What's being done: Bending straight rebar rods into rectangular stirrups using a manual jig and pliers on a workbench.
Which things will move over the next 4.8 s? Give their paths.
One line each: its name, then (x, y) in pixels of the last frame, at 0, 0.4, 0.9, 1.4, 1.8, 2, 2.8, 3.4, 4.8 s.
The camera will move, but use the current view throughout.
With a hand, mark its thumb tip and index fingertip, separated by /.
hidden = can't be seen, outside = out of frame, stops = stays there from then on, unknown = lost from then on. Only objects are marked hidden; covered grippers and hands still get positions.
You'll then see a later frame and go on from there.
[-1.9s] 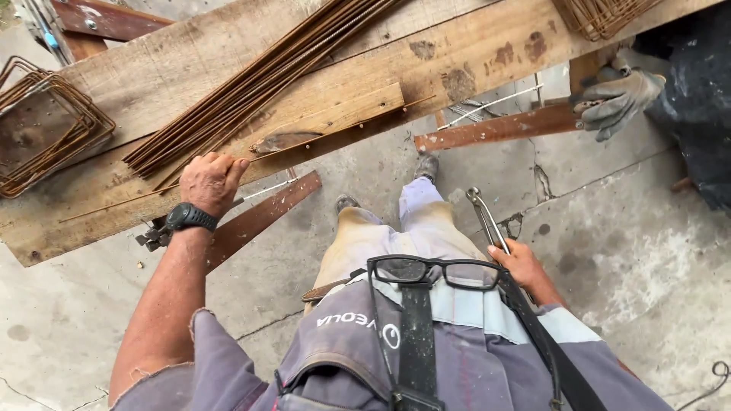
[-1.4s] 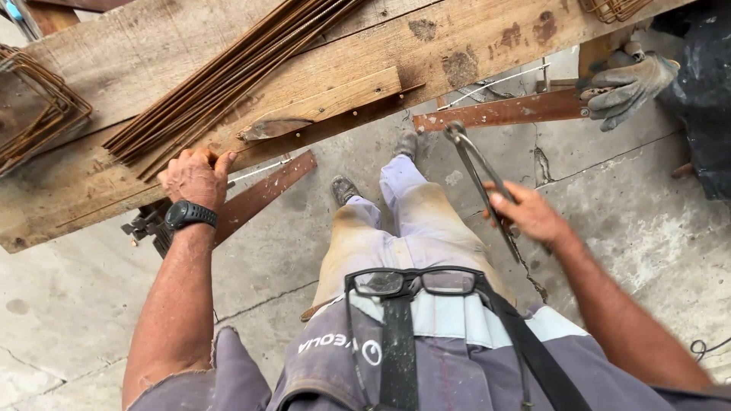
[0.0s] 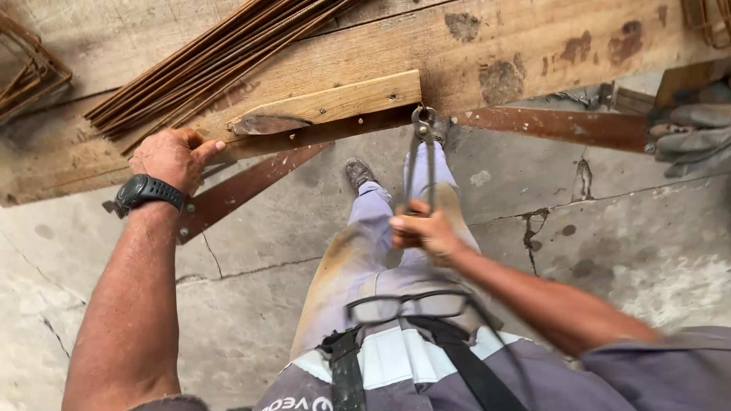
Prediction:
long steel pincer pliers: (420, 169) (391, 169) (462, 208) (444, 155) (437, 99) (440, 130) (457, 55) (501, 58) (486, 142)
thin rusty rebar rod: (228, 144) (229, 142) (218, 145) (349, 184) (362, 132) (400, 177) (445, 102) (464, 95) (423, 114)
left hand: (224, 143)/(205, 154) (223, 144)/(206, 151) (212, 143)/(199, 155) (324, 175)/(339, 179) (298, 171)/(296, 162) (224, 180)/(233, 166) (293, 133)/(297, 144) (298, 134)/(305, 150) (293, 139)/(300, 156)
right hand: (393, 221)/(417, 215) (353, 205)/(361, 200) (453, 232)/(439, 222) (405, 205)/(403, 192) (429, 162)/(433, 162) (454, 179)/(458, 177) (468, 94)/(478, 92) (511, 103)/(519, 101) (503, 197)/(518, 188)

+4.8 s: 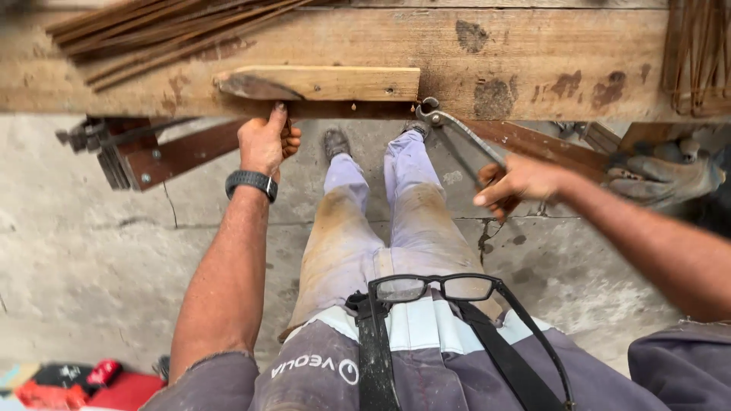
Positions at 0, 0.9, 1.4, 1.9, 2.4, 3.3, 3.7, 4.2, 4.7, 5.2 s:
long steel pincer pliers: (471, 148) (397, 169) (389, 169) (379, 165) (444, 197) (457, 179) (506, 139) (466, 71) (473, 63) (464, 75)
thin rusty rebar rod: (418, 107) (417, 118) (415, 117) (412, 117) (416, 120) (415, 135) (409, 89) (420, 103) (424, 97) (425, 96)
left hand: (283, 103)/(287, 121) (282, 96)/(285, 116) (284, 95)/(289, 116) (284, 95)/(287, 115) (285, 95)/(291, 115) (287, 108)/(290, 121) (299, 188)/(300, 183) (365, 208)/(364, 210) (345, 173)/(372, 197) (336, 163)/(381, 186)
right hand: (474, 204)/(488, 198) (376, 189)/(364, 193) (357, 188)/(355, 191) (348, 183)/(347, 186) (416, 211)/(413, 211) (427, 205)/(431, 201) (472, 182)/(476, 183) (458, 109)/(464, 107) (456, 93)/(473, 91) (460, 88)/(477, 96)

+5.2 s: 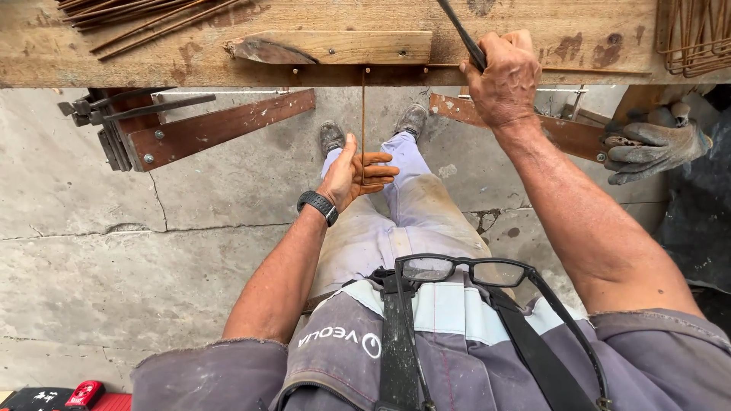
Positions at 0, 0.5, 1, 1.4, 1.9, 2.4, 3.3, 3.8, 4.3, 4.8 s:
long steel pincer pliers: (471, 43) (475, 40) (518, 98) (495, 110) (493, 108) (465, 138) (387, 135) (385, 136) (471, 161) (515, 117)
thin rusty rebar rod: (434, 65) (432, 68) (427, 69) (420, 70) (420, 70) (420, 70) (421, 64) (422, 66) stops
left hand: (348, 134)/(391, 159) (340, 97)/(371, 109) (356, 74)/(374, 94) (357, 72)/(367, 95) (358, 71)/(368, 93) (355, 69)/(372, 95) (359, 66)/(376, 96) (360, 68)/(375, 101) (360, 70)/(377, 106) (375, 82)/(383, 94)
right hand: (466, 58)/(484, 63) (461, 65)/(485, 61) (533, 124)/(526, 134) (527, 127)/(502, 133) (528, 122)/(518, 156) (469, 201)/(476, 195) (336, 182)/(340, 175) (337, 178)/(338, 170) (430, 202)/(428, 201) (456, 190)/(468, 179)

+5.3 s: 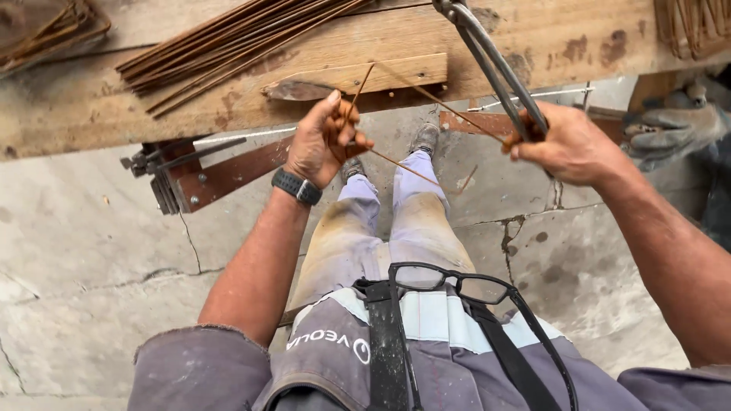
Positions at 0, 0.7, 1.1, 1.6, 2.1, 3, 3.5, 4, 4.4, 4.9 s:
long steel pincer pliers: (499, 80) (473, 39) (492, 43) (532, 112) (519, 112) (446, 154) (420, 154) (423, 152) (512, 130) (518, 91)
thin rusty rebar rod: (394, 114) (386, 119) (388, 121) (386, 123) (389, 121) (394, 116) (393, 117) (395, 116) (393, 115) (400, 100)
left hand: (338, 96)/(352, 115) (320, 116)/(337, 142) (323, 113)/(348, 134) (323, 107)/(347, 135) (321, 109)/(345, 138) (320, 103)/(346, 137) (322, 101)/(347, 133) (322, 101)/(350, 131) (323, 104)/(348, 129) (322, 109)/(338, 122)
right hand: (513, 151)/(512, 138) (468, 78)/(472, 75) (483, 86)/(499, 84) (574, 135)/(543, 136) (565, 122)/(537, 136) (427, 214)/(424, 211) (384, 197)/(382, 195) (393, 197)/(385, 191) (476, 169)/(472, 173) (480, 141)/(477, 139)

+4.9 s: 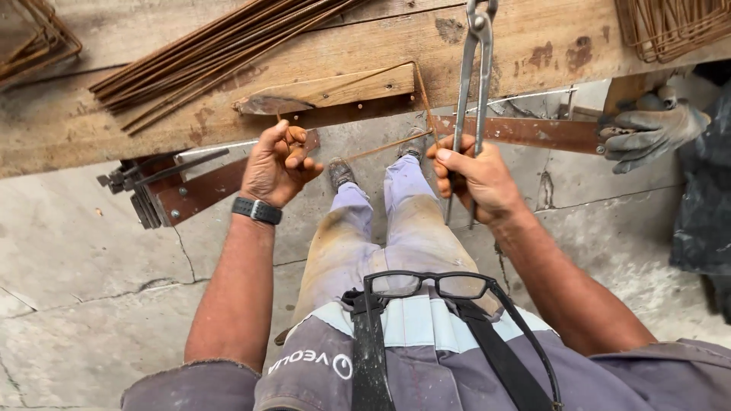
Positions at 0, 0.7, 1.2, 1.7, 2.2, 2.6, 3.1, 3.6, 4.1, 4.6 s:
long steel pincer pliers: (472, 103) (421, 74) (425, 58) (448, 58) (488, 123) (485, 117) (486, 118) (434, 159) (385, 161) (425, 182)
thin rusty rebar rod: (360, 114) (393, 158) (389, 153) (389, 150) (389, 150) (389, 147) (389, 149) (391, 148) stops
left hand: (285, 125)/(302, 137) (362, 124)/(372, 143) (354, 119)/(364, 142) (356, 118)/(368, 133) (356, 117)/(371, 131) (355, 119)/(370, 132) (354, 119)/(369, 132) (359, 116)/(372, 130) (360, 116)/(374, 133) (380, 190)/(378, 184)
right hand: (438, 153)/(436, 150) (443, 102)/(448, 99) (428, 96)/(450, 87) (450, 90)/(468, 93) (510, 135)/(490, 140) (510, 128)/(493, 139) (503, 127)/(506, 147) (422, 208)/(433, 203) (344, 185)/(351, 183) (409, 204)/(403, 203)

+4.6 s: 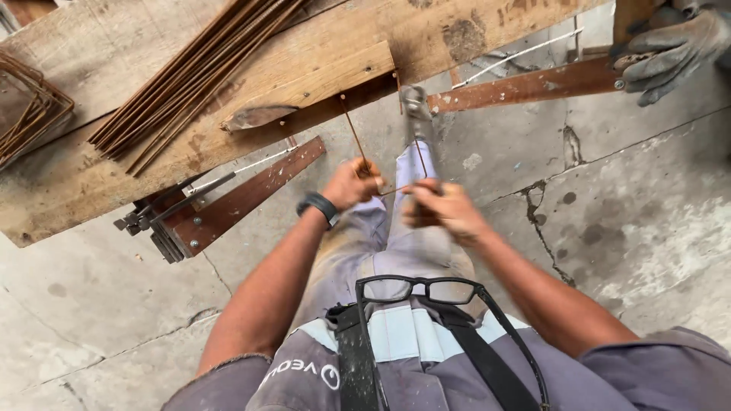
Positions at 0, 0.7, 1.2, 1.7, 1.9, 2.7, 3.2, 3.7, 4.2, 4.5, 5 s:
long steel pincer pliers: (423, 160) (456, 142) (589, 167) (615, 201) (599, 195) (586, 187) (533, 209) (506, 189) (495, 185) (490, 182) (492, 192)
thin rusty rebar rod: (386, 135) (396, 127) outside outside hidden hidden hidden hidden hidden hidden hidden
thin rusty rebar rod: hidden hidden hidden hidden hidden hidden (244, 31) (207, 73) (145, 156) (142, 182) (221, 154)
left hand: (381, 179)/(378, 174) (393, 196)/(387, 185) (531, 69)/(522, 60) outside outside (198, 42)/(192, 43) (209, 59)/(199, 55) (194, 76)/(186, 79) (143, 153)/(134, 159) (126, 193)/(114, 205) (191, 169)/(173, 177)
right hand: (411, 187)/(406, 187) (464, 168)/(465, 170) (578, 185)/(576, 188) (605, 229)/(599, 235) (594, 232)/(591, 229) (583, 226)/(582, 222) (541, 246)/(533, 239) (504, 231)/(505, 222) (496, 224)/(498, 218) (493, 218)/(496, 219) (494, 225)/(494, 229)

